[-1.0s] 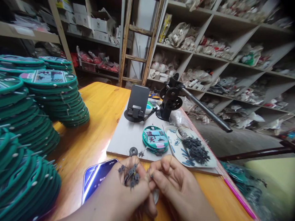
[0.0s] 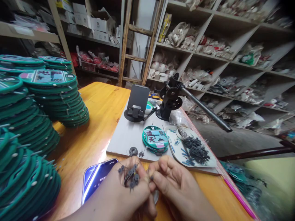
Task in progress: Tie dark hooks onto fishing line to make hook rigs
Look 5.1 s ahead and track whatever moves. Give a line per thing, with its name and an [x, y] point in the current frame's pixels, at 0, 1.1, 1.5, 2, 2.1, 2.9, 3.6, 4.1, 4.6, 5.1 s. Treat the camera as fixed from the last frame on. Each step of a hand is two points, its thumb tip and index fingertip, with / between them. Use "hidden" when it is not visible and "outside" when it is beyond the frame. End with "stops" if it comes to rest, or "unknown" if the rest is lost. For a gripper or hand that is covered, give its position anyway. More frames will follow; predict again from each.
bunch of small dark tackle pieces on wires: [130, 177] [131, 178] [131, 178] [130, 177] [131, 177] [132, 177] [134, 182] [134, 182] [132, 178] [133, 180]
left hand: [158, 174]/[147, 183] [155, 179]/[147, 183] [157, 177]/[147, 183] [158, 175]/[145, 182] [158, 175]/[145, 183] [162, 176]/[150, 185] [161, 179]/[150, 188] [158, 178]/[151, 188] [159, 171]/[153, 189] [158, 174]/[150, 187]
right hand: [151, 172]/[160, 175] [150, 172]/[162, 175] [150, 171]/[163, 176] [151, 170]/[164, 177] [151, 170]/[164, 176] [156, 167]/[168, 172] [153, 171]/[163, 174] [153, 172]/[161, 175] [152, 174]/[151, 174] [150, 172]/[148, 174]

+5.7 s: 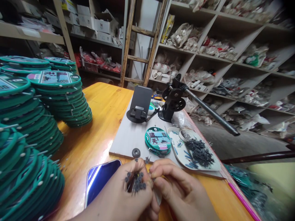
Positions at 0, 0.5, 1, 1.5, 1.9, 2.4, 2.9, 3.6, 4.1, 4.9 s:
bunch of small dark tackle pieces on wires: [136, 182] [136, 183] [136, 178] [135, 180] [137, 181] [120, 162] [106, 151] [79, 153] [93, 147] [127, 167]
left hand: [158, 174]/[154, 191] [158, 177]/[153, 191] [165, 169]/[154, 184] [168, 174]/[152, 187] [165, 175]/[154, 188] [141, 153]/[141, 170] [132, 142]/[129, 154] [122, 140]/[115, 147] [123, 133]/[118, 142] [148, 156]/[147, 171]
right hand: [153, 177]/[151, 179] [153, 178]/[150, 181] [155, 179]/[156, 174] [156, 178]/[155, 176] [156, 183]/[156, 179] [160, 171]/[157, 176] [157, 183]/[151, 189] [149, 180]/[146, 184] [140, 206]/[133, 220] [165, 173]/[165, 174]

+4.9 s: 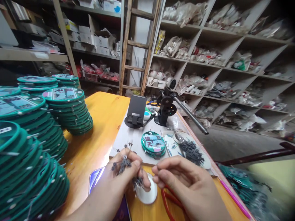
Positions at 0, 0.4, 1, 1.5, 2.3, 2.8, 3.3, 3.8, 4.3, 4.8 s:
bunch of small dark tackle pieces on wires: [124, 166] [127, 165] [131, 172] [134, 177] [129, 168] [132, 177] [130, 179] [127, 176] stops
left hand: [142, 156]/[142, 169] [138, 160]/[144, 161] [147, 169]/[152, 178] [157, 173]/[160, 210] [131, 150]/[146, 155] [135, 154]/[150, 161] [157, 175]/[151, 176] [156, 171]/[149, 179] [154, 166]/[152, 177] [157, 168]/[150, 179]
right hand: [156, 170]/[156, 171] [163, 168]/[162, 169] [165, 168]/[162, 171] [166, 163]/[161, 165] [155, 177]/[147, 178] [156, 179]/[150, 183] [160, 176]/[157, 184] [158, 170]/[159, 167] [155, 167]/[158, 166] [156, 166]/[166, 167]

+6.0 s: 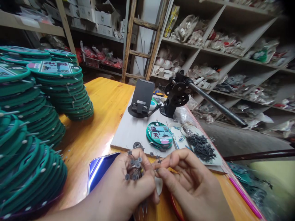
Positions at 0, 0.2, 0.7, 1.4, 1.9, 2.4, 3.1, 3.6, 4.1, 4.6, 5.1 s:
left hand: [160, 171]/[151, 176] [161, 173]/[152, 176] [165, 169]/[154, 175] [162, 169]/[151, 178] [162, 168]/[154, 176] [163, 174]/[154, 177] [166, 176]/[156, 179] [165, 181]/[155, 178] [164, 167]/[157, 178] [159, 182]/[154, 179] [165, 163]/[158, 178]
right hand: [158, 166]/[170, 169] [158, 168]/[172, 170] [158, 169]/[172, 171] [160, 166]/[173, 169] [162, 167]/[174, 170] [166, 164]/[177, 170] [164, 170]/[173, 175] [166, 172]/[173, 177] [168, 165]/[180, 170] [164, 170]/[174, 175] [167, 168]/[179, 170]

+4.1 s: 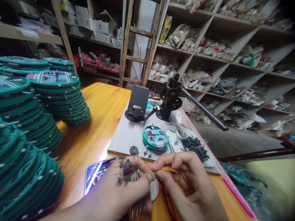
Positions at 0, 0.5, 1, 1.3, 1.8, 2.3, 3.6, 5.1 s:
bunch of small dark tackle pieces on wires: [129, 173] [129, 177] [126, 175] [124, 173] [127, 181] [128, 178] [126, 177] [143, 195]
single small dark tackle piece: hidden hidden hidden [154, 171] [154, 178] [156, 173] [156, 172] hidden
left hand: [158, 170]/[152, 181] [154, 185]/[149, 183] [159, 166]/[153, 181] [157, 166]/[149, 181] [152, 171]/[148, 178] [159, 171]/[152, 184] [156, 169]/[151, 186] [154, 157]/[165, 155]
right hand: [162, 168]/[173, 172] [158, 173]/[168, 178] [161, 171]/[172, 172] [157, 170]/[169, 166] [155, 175]/[170, 168] [155, 171]/[164, 159] [156, 171]/[164, 158] [161, 186]/[147, 187]

